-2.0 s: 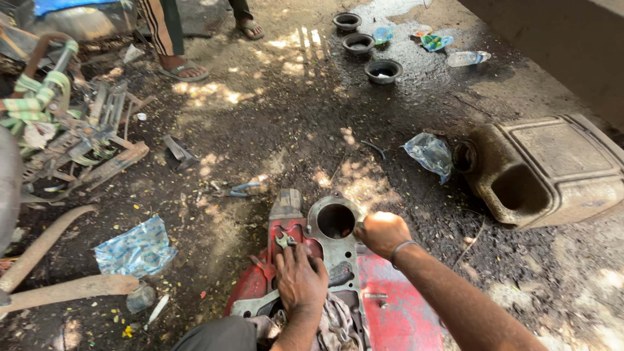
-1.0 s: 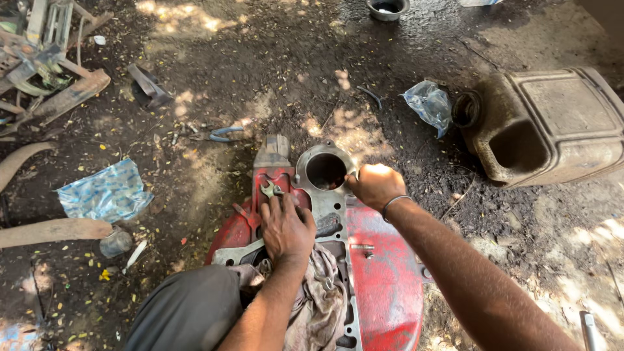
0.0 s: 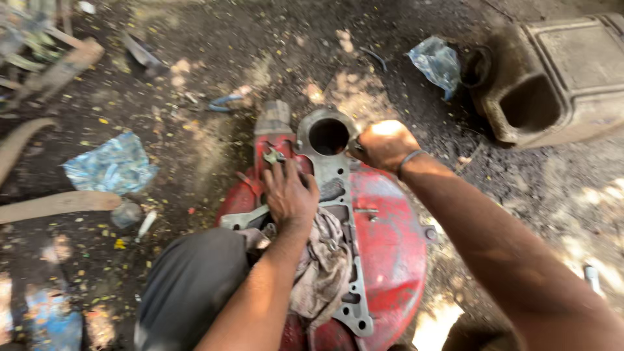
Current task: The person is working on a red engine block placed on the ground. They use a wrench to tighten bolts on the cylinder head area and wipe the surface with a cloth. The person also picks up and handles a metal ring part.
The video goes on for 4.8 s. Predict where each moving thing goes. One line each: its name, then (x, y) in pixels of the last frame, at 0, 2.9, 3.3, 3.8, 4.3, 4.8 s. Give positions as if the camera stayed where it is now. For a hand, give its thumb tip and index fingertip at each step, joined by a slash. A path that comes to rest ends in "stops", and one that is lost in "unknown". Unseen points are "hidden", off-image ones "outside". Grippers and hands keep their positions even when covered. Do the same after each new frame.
open-ended steel wrench: (276, 159) (335, 154) (359, 165) (377, 143) (304, 157) (380, 158)
left hand: (306, 173)/(292, 164) (321, 129)/(310, 131) (372, 180)/(354, 168) (320, 158)/(312, 158) (292, 159)/(289, 154) (296, 152)/(293, 153)
right hand: (354, 151)/(370, 151) (370, 126)/(374, 135) (357, 150)/(368, 161) (392, 137)/(390, 138) (308, 161)/(310, 150) (409, 167)/(399, 172)

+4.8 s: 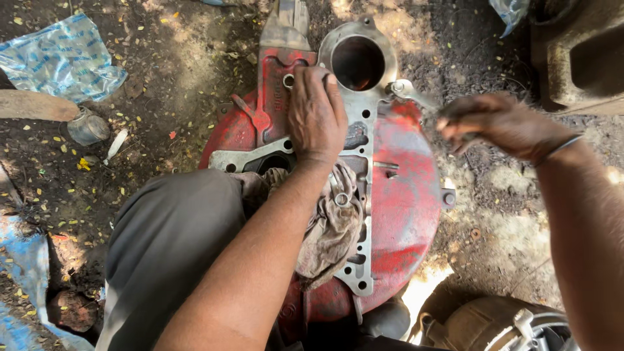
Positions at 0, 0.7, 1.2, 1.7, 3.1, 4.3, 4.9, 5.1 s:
open-ended steel wrench: (429, 103) (380, 112) (365, 155) (342, 168) stops
threaded metal stud: (386, 165) (386, 165) (386, 165) (386, 165) (386, 165) (379, 165) (391, 140) (412, 120)
left hand: (331, 74)/(325, 74) (318, 94)/(313, 86) (322, 82)/(319, 81) (335, 85)/(326, 92) (335, 87)/(327, 96) (336, 84)/(328, 93) (336, 89)/(326, 98) (338, 90)/(328, 99)
right hand: (461, 122)/(444, 125) (369, 153)/(374, 143) (357, 134)/(369, 151) (384, 87)/(395, 89) (384, 99)/(395, 96) (383, 167)/(381, 145) (389, 152)/(385, 143) (411, 112)/(406, 119)

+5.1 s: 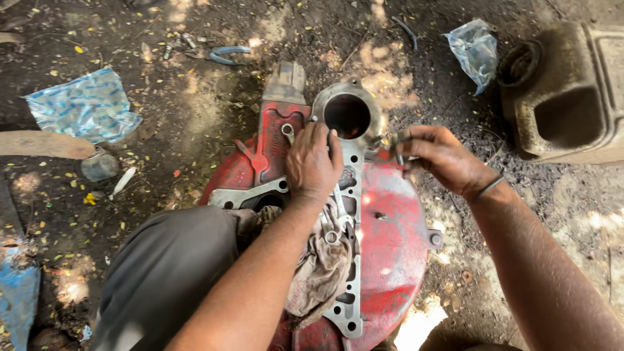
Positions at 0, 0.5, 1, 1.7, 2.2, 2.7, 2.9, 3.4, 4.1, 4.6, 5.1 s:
threaded metal stud: (400, 156) (389, 139) (378, 139) (362, 125) (356, 64) (355, 71) stops
right hand: (399, 149)/(395, 156) (401, 139)/(392, 140) (380, 144)/(378, 141) (363, 122)/(363, 117) (362, 63)/(361, 61) (357, 67)/(360, 66) (355, 67)/(365, 69) (353, 61)/(370, 70) (359, 52)/(379, 63) (362, 67)/(362, 60) (358, 66)/(366, 61)

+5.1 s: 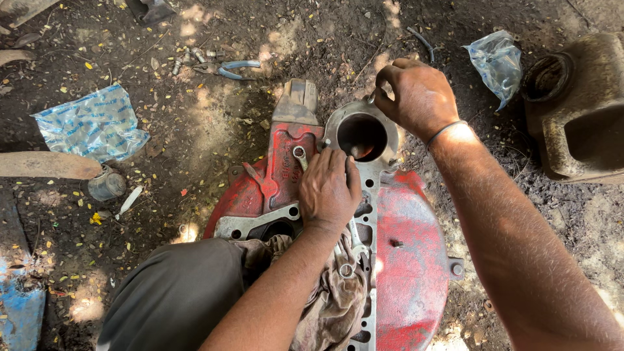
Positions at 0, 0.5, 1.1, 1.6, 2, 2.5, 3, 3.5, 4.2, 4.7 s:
small hex nut: hidden hidden hidden hidden hidden hidden hidden (406, 91) (378, 85) (377, 85)
right hand: (377, 91)/(385, 85) (376, 92)/(389, 89) (370, 80)/(385, 94) (365, 80)/(384, 87) (369, 78)/(386, 92) (362, 87)/(383, 94) (378, 82)/(383, 102) (408, 93)/(395, 81) (381, 88)/(369, 79) (367, 87)/(386, 90)

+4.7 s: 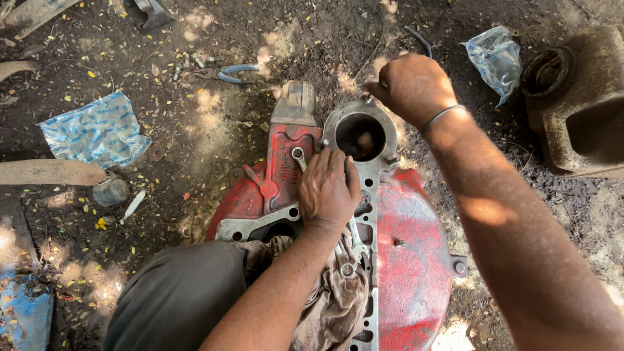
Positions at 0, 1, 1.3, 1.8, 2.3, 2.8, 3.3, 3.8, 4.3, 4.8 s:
right hand: (367, 88)/(387, 91) (364, 87)/(362, 78) (364, 86)/(376, 83) (366, 88)/(383, 83) (360, 91)/(376, 77) (354, 91)/(375, 79) (355, 91)/(377, 80) (359, 92)/(378, 80) (364, 94)/(370, 83) (362, 75)/(386, 94)

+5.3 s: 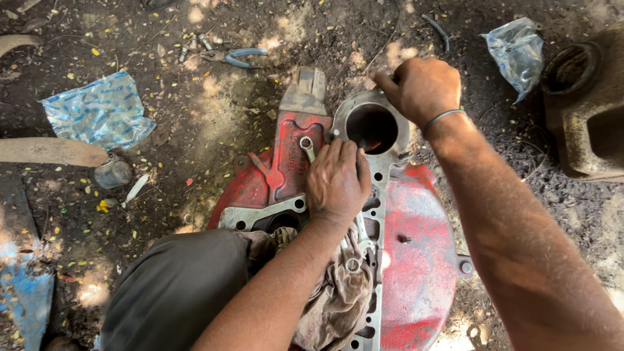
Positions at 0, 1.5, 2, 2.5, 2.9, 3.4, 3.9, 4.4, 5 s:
left hand: (360, 149)/(352, 159) (360, 150)/(352, 158) (359, 149)/(351, 159) (359, 148)/(352, 158) (362, 151)/(354, 158) (363, 136)/(352, 143) (391, 156)/(377, 154) (384, 155)/(372, 153) (375, 154)/(365, 156)
right hand: (378, 76)/(408, 91) (375, 76)/(396, 79) (378, 81)/(398, 71) (378, 79)/(401, 69) (377, 73)/(402, 88) (380, 78)/(384, 71) (396, 87)/(398, 87) (384, 89)/(394, 94) (383, 83)/(401, 94)

